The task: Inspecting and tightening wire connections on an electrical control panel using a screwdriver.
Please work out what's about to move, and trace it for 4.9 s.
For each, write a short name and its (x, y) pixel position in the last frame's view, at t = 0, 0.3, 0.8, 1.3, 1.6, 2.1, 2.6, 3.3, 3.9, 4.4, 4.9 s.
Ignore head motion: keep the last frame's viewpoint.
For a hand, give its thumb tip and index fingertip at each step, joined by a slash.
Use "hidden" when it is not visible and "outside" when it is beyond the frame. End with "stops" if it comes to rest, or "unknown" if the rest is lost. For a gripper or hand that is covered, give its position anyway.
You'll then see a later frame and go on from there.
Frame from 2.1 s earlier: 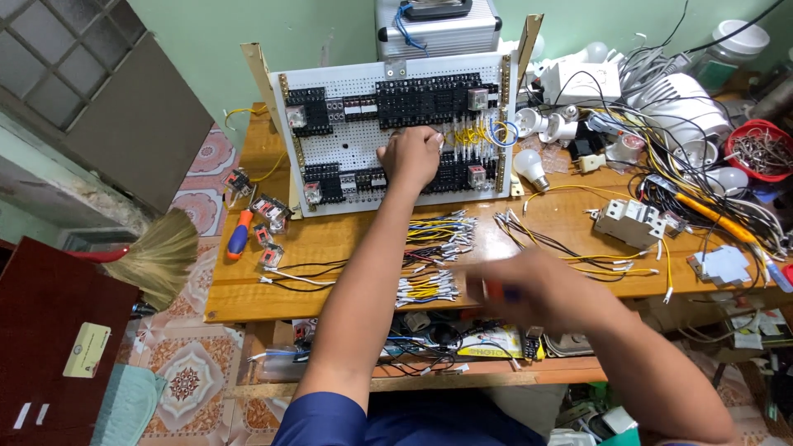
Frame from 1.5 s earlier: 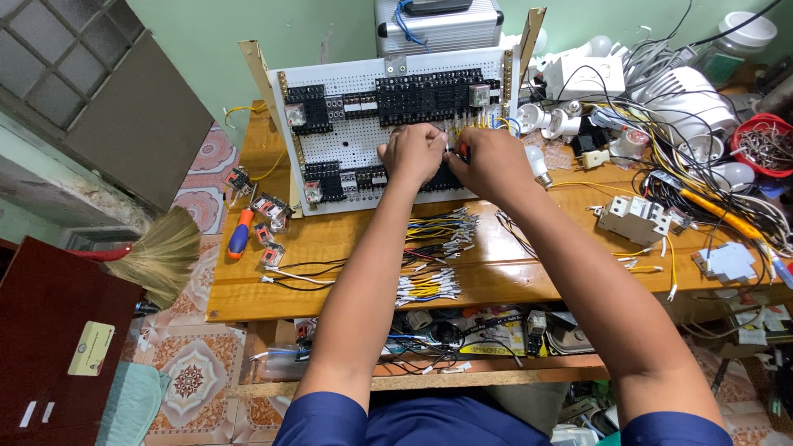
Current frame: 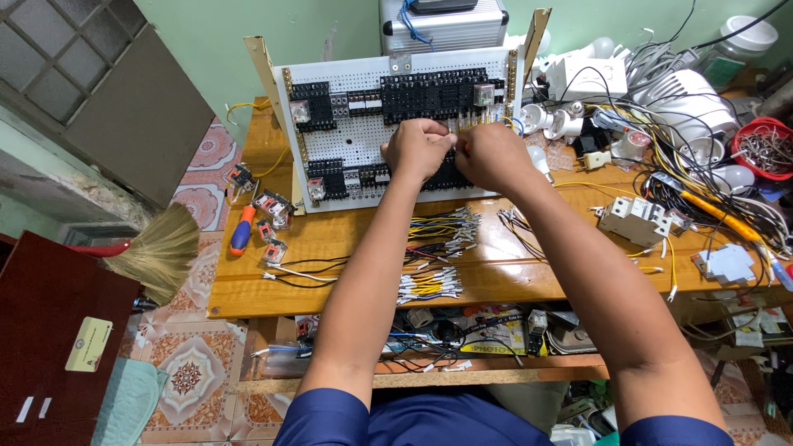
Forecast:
orange and blue screwdriver: (463, 146) (471, 146) (472, 148) (526, 177) (548, 202) (561, 205) (534, 166) (517, 161) (514, 159) (497, 161) (491, 160)
right hand: (462, 152)/(464, 156) (463, 154)/(465, 156) (463, 155)/(462, 156) (494, 153)/(492, 150) (507, 163)/(505, 160) (533, 160)/(531, 149) (542, 137)/(565, 137) (492, 148)/(513, 142) (488, 146)/(505, 142) (471, 155)/(482, 149) (464, 160)/(459, 152)

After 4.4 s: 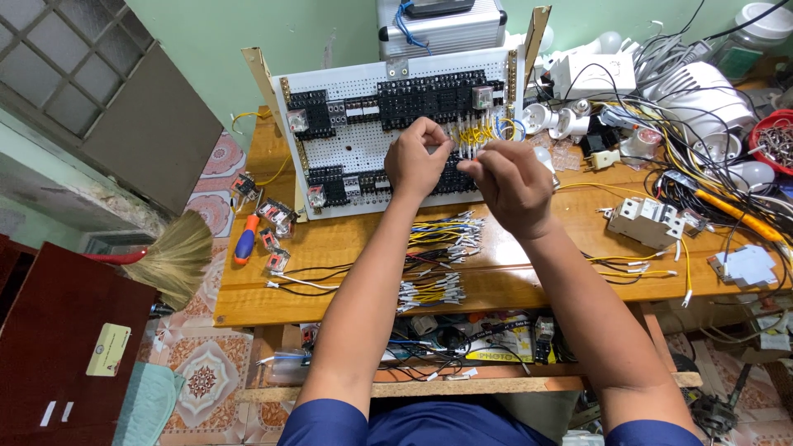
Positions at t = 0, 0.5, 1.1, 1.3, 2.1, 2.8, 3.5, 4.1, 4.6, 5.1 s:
orange and blue screwdriver: (493, 166) (487, 164) (480, 162) (478, 163) (470, 163) (471, 162) (474, 163) (530, 186) (532, 192) (535, 193)
right hand: (466, 160)/(478, 154) (460, 166)/(454, 158) (464, 178)/(449, 166) (457, 176)/(452, 169) (472, 168)/(462, 146) (476, 169)/(468, 149) (484, 172)/(469, 152) (546, 190)/(550, 174) (551, 195)/(563, 182) (553, 195)/(566, 181)

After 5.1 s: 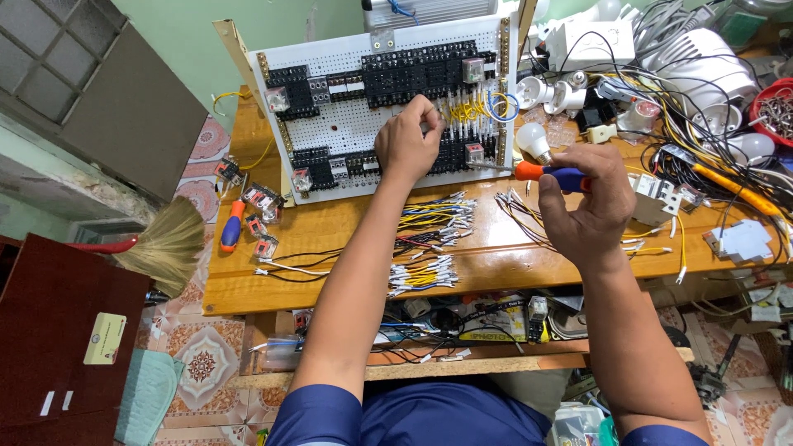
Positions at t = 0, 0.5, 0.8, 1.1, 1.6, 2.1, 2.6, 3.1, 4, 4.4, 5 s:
orange and blue screwdriver: (528, 171) (529, 173) (530, 173) (529, 174) (535, 172) (495, 160) (475, 152) (472, 143) (462, 142) (460, 148) (458, 149)
right hand: (546, 173)/(560, 158) (547, 175)/(561, 159) (550, 174)/(564, 158) (551, 173)/(562, 157) (557, 173)/(571, 158) (497, 176)/(499, 175) (479, 165)/(472, 166) (467, 160)/(459, 144) (467, 156)/(462, 132) (455, 167)/(461, 137) (458, 162)/(467, 152)

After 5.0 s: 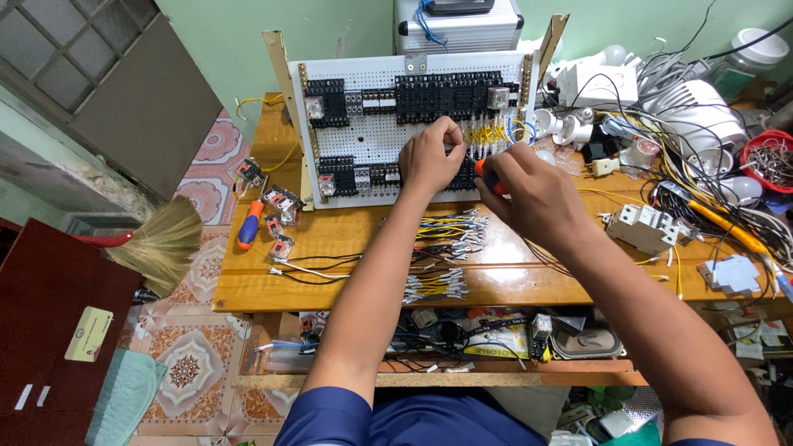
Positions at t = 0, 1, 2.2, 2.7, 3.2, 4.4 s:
orange and blue screwdriver: (482, 167) (573, 327) (570, 324) (584, 318) (518, 242) (492, 256)
short black wire with white ends: hidden hidden (444, 219) (430, 185) (457, 236) (452, 247)
left hand: (461, 147)/(458, 146) (457, 135)/(459, 147) (439, 225)/(439, 223) (425, 204)/(429, 207) (450, 239)/(452, 245) (449, 245)/(449, 243)
right hand: (480, 179)/(491, 171) (602, 329)/(611, 328) (598, 315)/(612, 313) (603, 315)/(621, 305) (476, 231)/(474, 229) (458, 251)/(460, 253)

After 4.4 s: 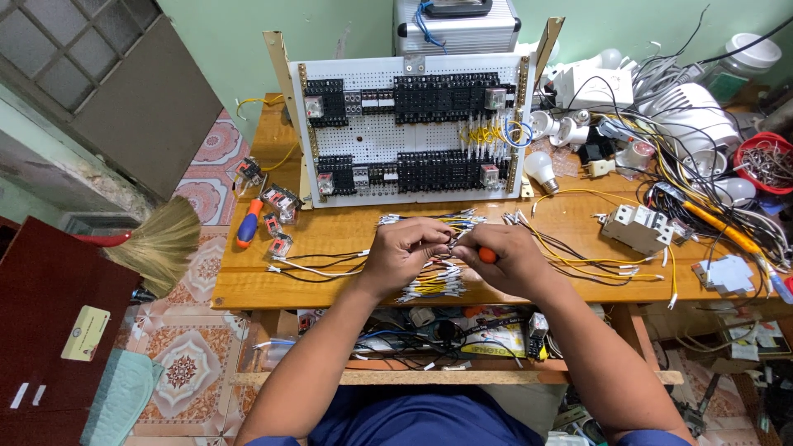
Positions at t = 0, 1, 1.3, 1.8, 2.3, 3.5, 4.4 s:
left hand: (448, 242)/(448, 240) (454, 255)/(460, 251) (453, 251)/(460, 253) (448, 244)/(452, 237) stops
right hand: (458, 248)/(459, 250) (469, 237)/(466, 238) (472, 241)/(471, 241) (464, 243)/(463, 241) stops

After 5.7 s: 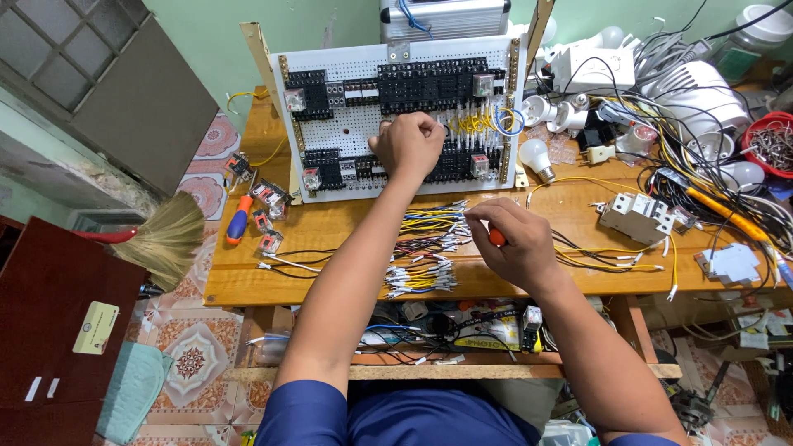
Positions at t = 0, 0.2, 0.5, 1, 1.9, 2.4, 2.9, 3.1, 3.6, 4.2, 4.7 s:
orange and blue screwdriver: (498, 235) (497, 236) (503, 230) (509, 218) (524, 198) (512, 173) (478, 130) (468, 123) (457, 113) stops
left hand: (436, 131)/(438, 134) (437, 133)/(442, 136) (438, 129)/(445, 131) (442, 129)/(442, 127) (443, 130)/(443, 131) (441, 129)/(444, 130) (441, 125)/(442, 126) stops
right hand: (470, 215)/(465, 218) (468, 217)/(464, 219) (468, 218)/(467, 207) (487, 218)/(478, 197) (496, 197)/(504, 184) (496, 174)/(510, 163) (471, 141)/(489, 143) (465, 131)/(476, 133) (459, 123)/(461, 117) (461, 121)/(461, 96) (461, 121)/(464, 94)

